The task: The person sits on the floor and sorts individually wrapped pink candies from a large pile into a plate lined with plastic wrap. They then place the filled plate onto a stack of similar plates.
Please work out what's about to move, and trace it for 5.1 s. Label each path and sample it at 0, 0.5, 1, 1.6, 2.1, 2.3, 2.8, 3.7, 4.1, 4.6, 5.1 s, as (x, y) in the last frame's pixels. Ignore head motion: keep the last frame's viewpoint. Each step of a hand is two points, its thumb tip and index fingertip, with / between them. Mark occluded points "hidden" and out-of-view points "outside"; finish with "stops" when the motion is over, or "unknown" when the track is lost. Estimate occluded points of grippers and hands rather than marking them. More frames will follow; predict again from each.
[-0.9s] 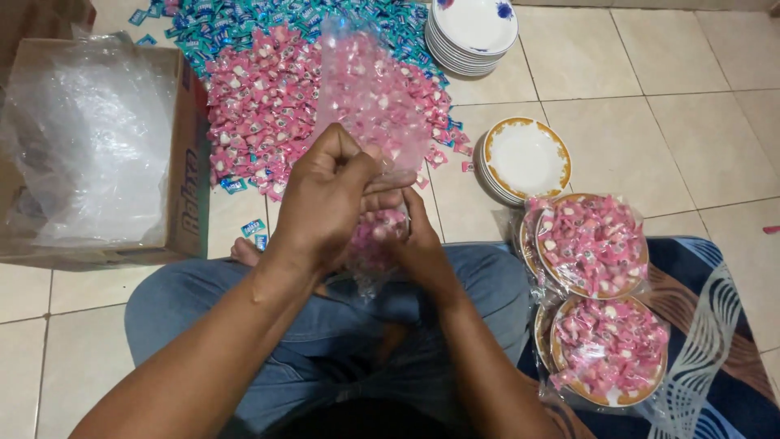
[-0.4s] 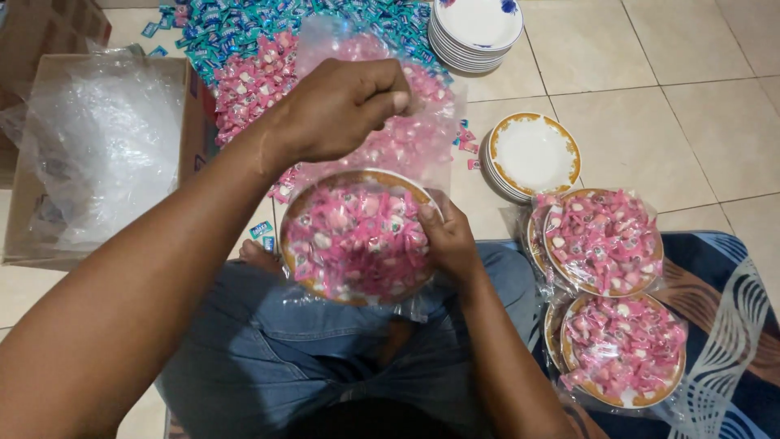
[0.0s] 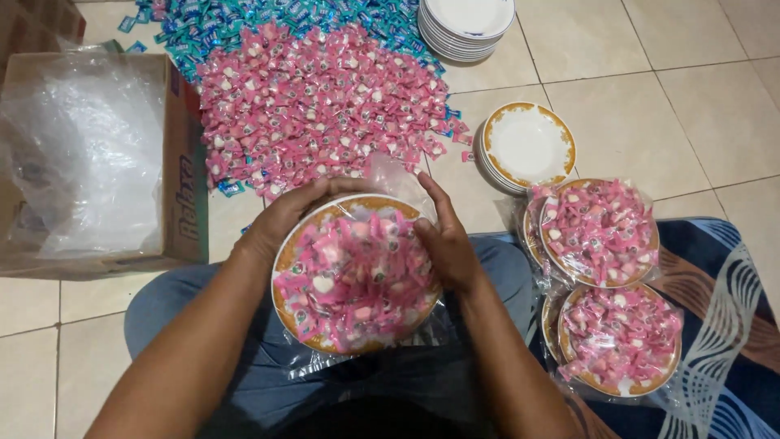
plastic-wrapped plate of pink candies: (356, 274) (342, 274) (331, 259) (308, 232) (485, 231) (628, 291) (672, 351) (649, 339) (645, 328) stops
left hand: (333, 182)/(372, 188) (277, 252)/(306, 239) (242, 270)/(268, 235) (234, 263)/(261, 209) (318, 214)/(352, 212) (273, 235)/(292, 225) (295, 218)/(311, 233) (319, 228)/(322, 246) (313, 228)/(319, 242) (294, 210)/(301, 218) (253, 192)/(247, 192)
right hand: (411, 221)/(418, 174) (393, 216)/(390, 180) (414, 153)/(397, 103) (380, 229)/(366, 227) (561, 291)/(546, 280) (701, 359)/(674, 323) (734, 419)/(704, 369) (678, 379)/(733, 407) (625, 323)/(693, 330) (625, 244)/(634, 237) (503, 179)/(505, 175)

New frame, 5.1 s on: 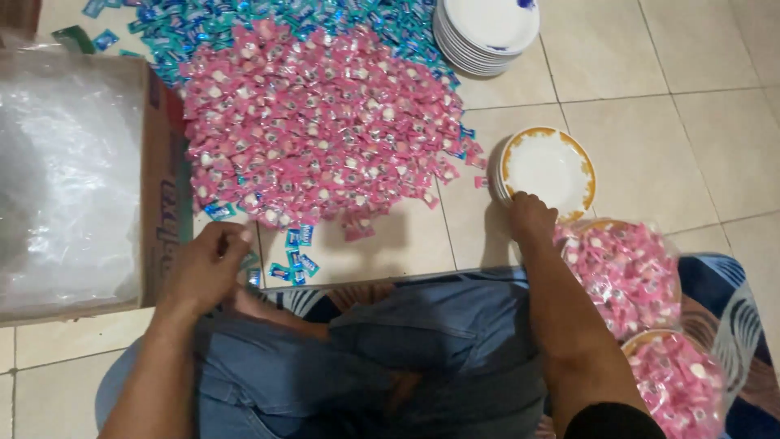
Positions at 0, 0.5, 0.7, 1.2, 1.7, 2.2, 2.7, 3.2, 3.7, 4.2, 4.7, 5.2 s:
empty white plate with gold rim: (548, 174) (545, 173) (535, 162) (403, 96) (311, 133) (305, 134) stops
clear plastic bag: hidden hidden hidden hidden hidden (53, 154) (230, 131) (349, 150) (345, 212) (365, 237) (218, 136) (280, 157)
left hand: (251, 235)/(243, 230) (268, 232)/(260, 226) (270, 242)/(258, 230) (278, 238)/(269, 229) (169, 178)/(171, 183) (77, 192)/(98, 182) (218, 296)/(201, 278) (143, 192)/(113, 172) (265, 246)/(263, 231) (305, 227)/(297, 234) (86, 129)/(71, 169) (190, 129)/(173, 164)
right hand: (517, 207)/(518, 201) (519, 196)/(524, 199) (516, 186)/(522, 188) (416, 139)/(418, 136) (324, 191)/(323, 183) (364, 264)/(361, 262) (424, 167)/(352, 153) (402, 197)/(408, 187) (389, 237)/(404, 218) (417, 246)/(430, 241) (394, 123)/(402, 51) (341, 144)/(345, 137)

